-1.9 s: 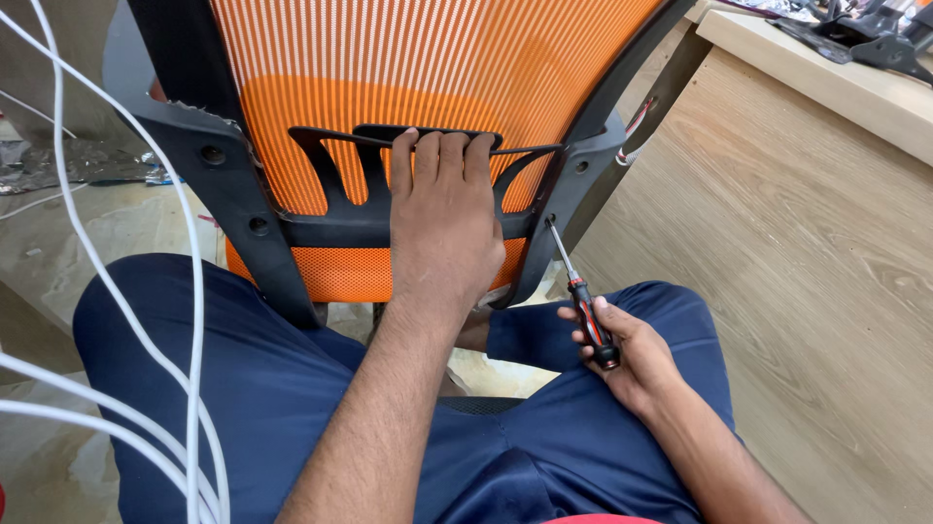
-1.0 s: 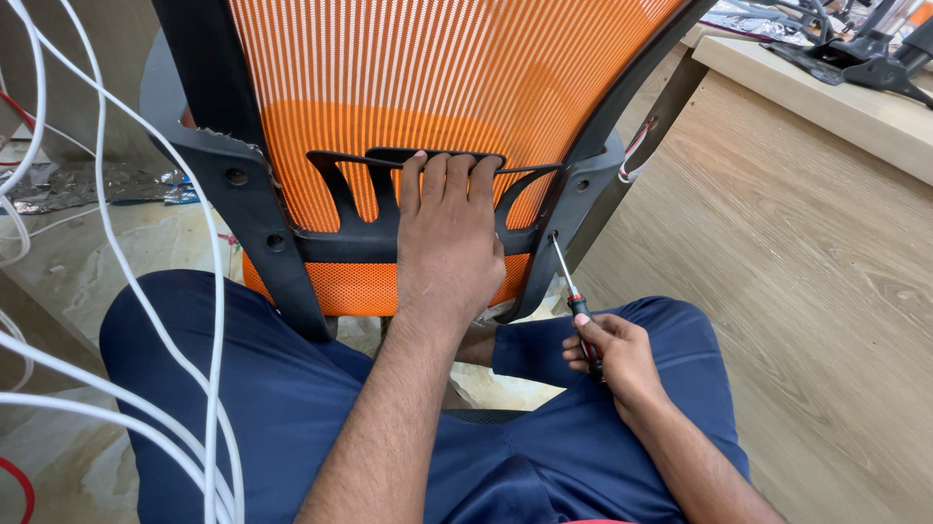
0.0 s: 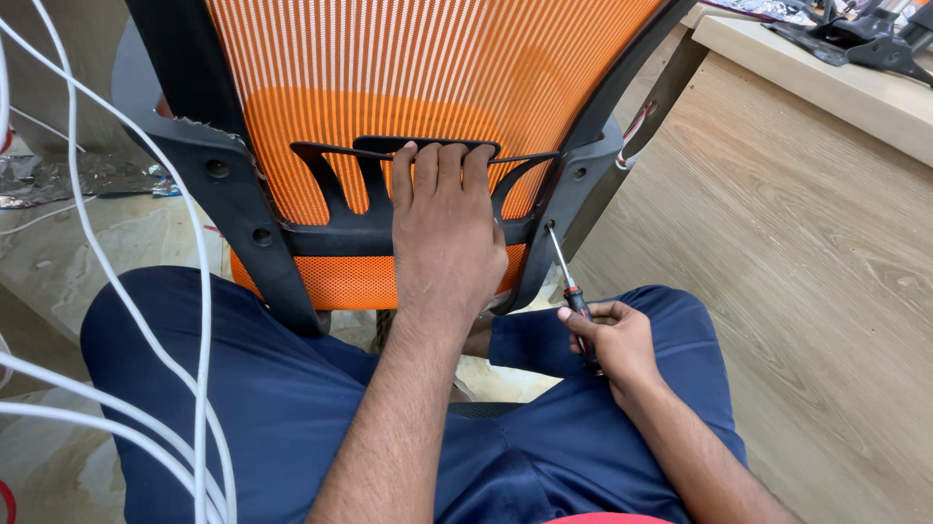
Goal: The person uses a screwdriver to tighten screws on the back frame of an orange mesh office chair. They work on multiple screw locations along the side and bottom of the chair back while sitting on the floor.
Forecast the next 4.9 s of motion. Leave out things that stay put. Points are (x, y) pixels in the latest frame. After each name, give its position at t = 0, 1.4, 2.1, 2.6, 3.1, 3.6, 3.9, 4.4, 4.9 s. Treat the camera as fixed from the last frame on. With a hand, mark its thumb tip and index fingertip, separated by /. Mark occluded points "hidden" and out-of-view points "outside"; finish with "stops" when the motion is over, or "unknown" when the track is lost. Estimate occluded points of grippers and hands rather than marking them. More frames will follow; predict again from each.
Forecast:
red and black screwdriver: (574, 298) (613, 239) (621, 236) (620, 236) (625, 233) (618, 238) (612, 234) (620, 233) (621, 230)
left hand: (479, 213)/(477, 149) (481, 234)/(469, 164) (474, 243)/(470, 170) (470, 243)/(466, 170) (462, 238)/(466, 171) (458, 242)/(467, 175) (460, 246)/(463, 179) (460, 245)/(464, 174) (458, 242)/(475, 162)
right hand: (563, 313)/(578, 316) (615, 260)/(626, 238) (649, 246)/(611, 239) (629, 263)/(646, 245) (637, 249)/(636, 239) (636, 254)/(637, 247) (626, 261)/(635, 240) (647, 236)/(616, 228) (632, 241)/(628, 223)

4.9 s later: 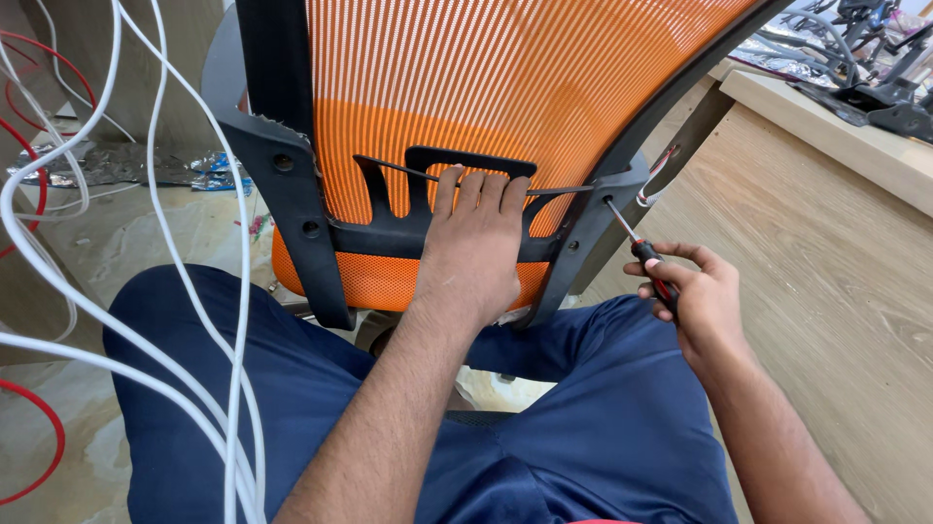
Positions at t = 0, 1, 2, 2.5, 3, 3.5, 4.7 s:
red and black screwdriver: (644, 253) (620, 297) (605, 310) stops
left hand: (491, 248)/(515, 175) (505, 250)/(543, 167) (510, 249)/(544, 172) stops
right hand: (654, 263)/(652, 247) (625, 310)/(623, 296) (603, 323)/(609, 304) (613, 316)/(614, 304) (609, 320)/(626, 300) (617, 313)/(625, 301) (597, 340)/(624, 323)

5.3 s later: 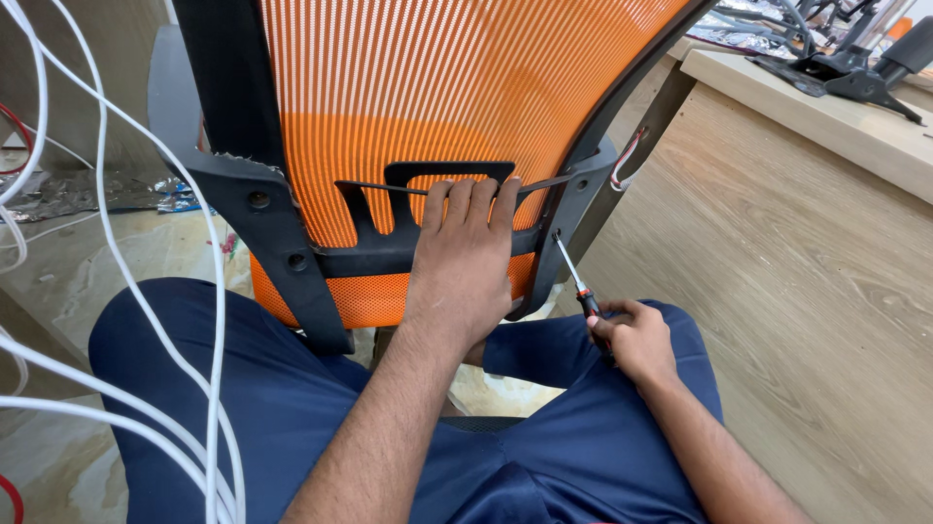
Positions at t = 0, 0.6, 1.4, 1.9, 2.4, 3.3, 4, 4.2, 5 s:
red and black screwdriver: (586, 300) (587, 299) (614, 249) stops
left hand: (482, 259)/(504, 181) (486, 253)/(504, 184) (482, 247)/(503, 186) (469, 216)/(492, 170) (468, 225)/(472, 171) (473, 245)/(467, 187) stops
right hand: (591, 321)/(597, 311) (589, 311)/(590, 305) (617, 263)/(620, 257) (618, 266)/(620, 262) (616, 273)/(618, 269) (634, 252)/(615, 260) (631, 252)/(608, 259) (621, 265)/(622, 261) (630, 249)/(605, 254)

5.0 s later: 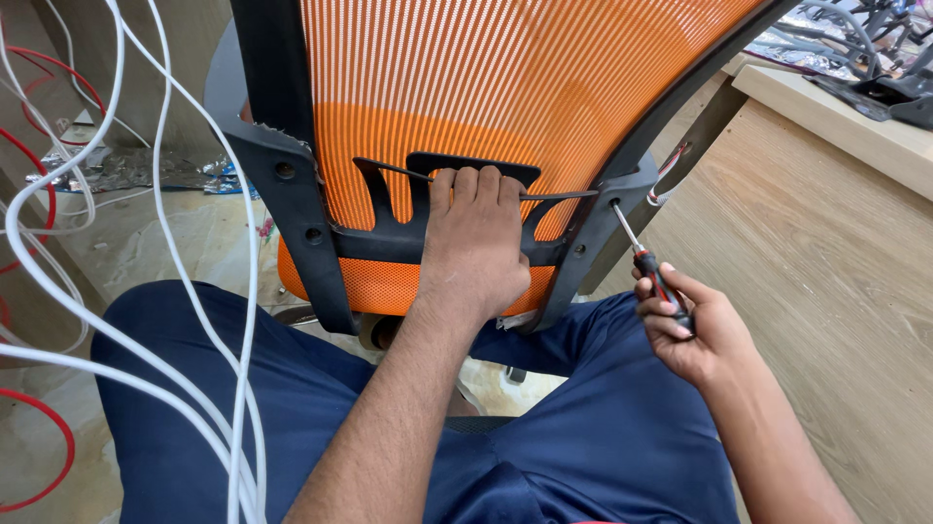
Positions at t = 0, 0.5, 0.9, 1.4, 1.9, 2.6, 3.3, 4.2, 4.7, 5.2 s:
red and black screwdriver: (647, 266) (644, 267) (651, 266) (647, 261) (635, 284) (611, 309) (611, 308) (610, 306) (622, 303) (633, 301)
orange mesh office chair: (465, 150) (470, 150) (476, 145) (471, 147) (486, 154) stops
left hand: (501, 248)/(506, 184) (504, 249)/(511, 178) (504, 235)/(520, 163) (467, 228)/(486, 163) (491, 235)/(519, 158) (524, 232)/(516, 167) (512, 238)/(518, 169) (509, 237)/(516, 172) stops
right hand: (664, 261)/(637, 265) (644, 279)/(652, 277) (665, 268)/(647, 277) (657, 266)/(649, 272) (643, 293)/(640, 296) (609, 313)/(612, 312) (602, 319)/(615, 312) (611, 314)/(610, 306) (638, 304)/(628, 307) (658, 313)/(647, 315)

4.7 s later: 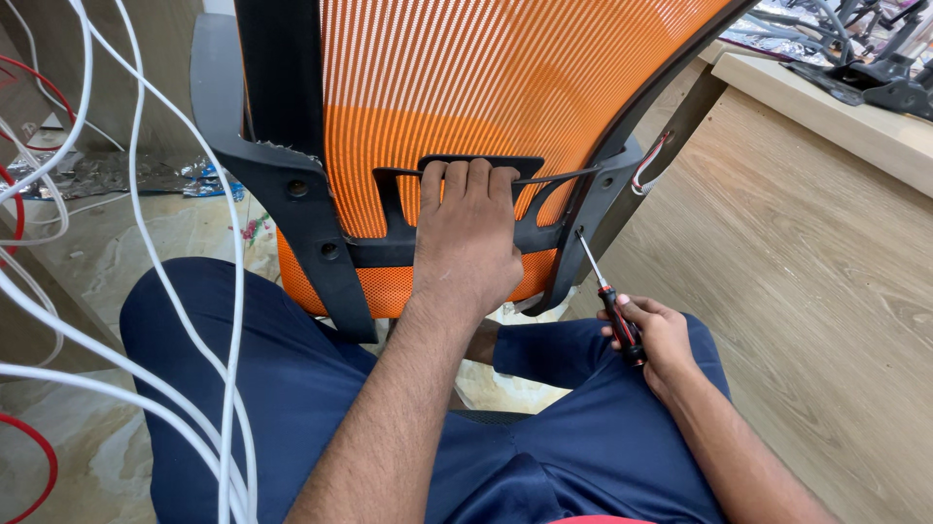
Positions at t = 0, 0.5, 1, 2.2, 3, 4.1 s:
right hand: (625, 298)/(615, 302) (644, 307)/(634, 309) (646, 298)/(630, 308) (651, 308)/(639, 313) (661, 301)/(644, 315) (635, 310)/(626, 322)

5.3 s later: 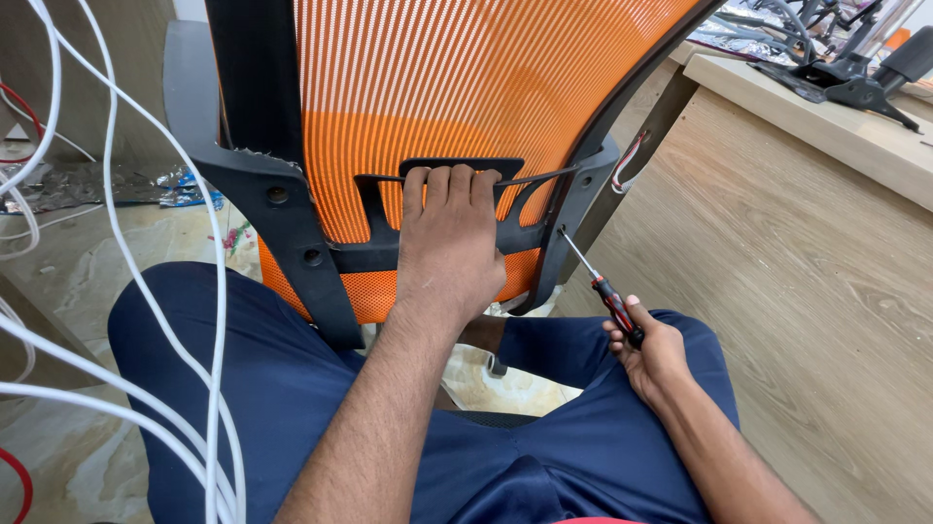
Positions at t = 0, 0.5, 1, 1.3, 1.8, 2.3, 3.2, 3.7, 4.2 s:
red and black screwdriver: (602, 288) (604, 288) (602, 286) (602, 287) (620, 274) (636, 233) (541, 279) (544, 313) (532, 318)
orange mesh office chair: (450, 153) (451, 154) (449, 152) (447, 154) (444, 152) (447, 156) (458, 157) (474, 155) (487, 154)
left hand: (471, 240)/(483, 174) (474, 241)/(485, 176) (471, 240)/(483, 174) (471, 242)/(481, 176) (473, 238)/(479, 170) (473, 244)/(482, 173) (326, 228)/(187, 126) (301, 214)/(239, 127) (363, 218)/(295, 132)
right hand: (634, 299)/(616, 313) (639, 295)/(613, 313) (627, 305)/(621, 304) (630, 302)/(618, 310) (664, 289)/(646, 299) (684, 251)/(656, 250) (561, 308)/(537, 305) (552, 327)/(536, 334) (544, 325)/(529, 337)

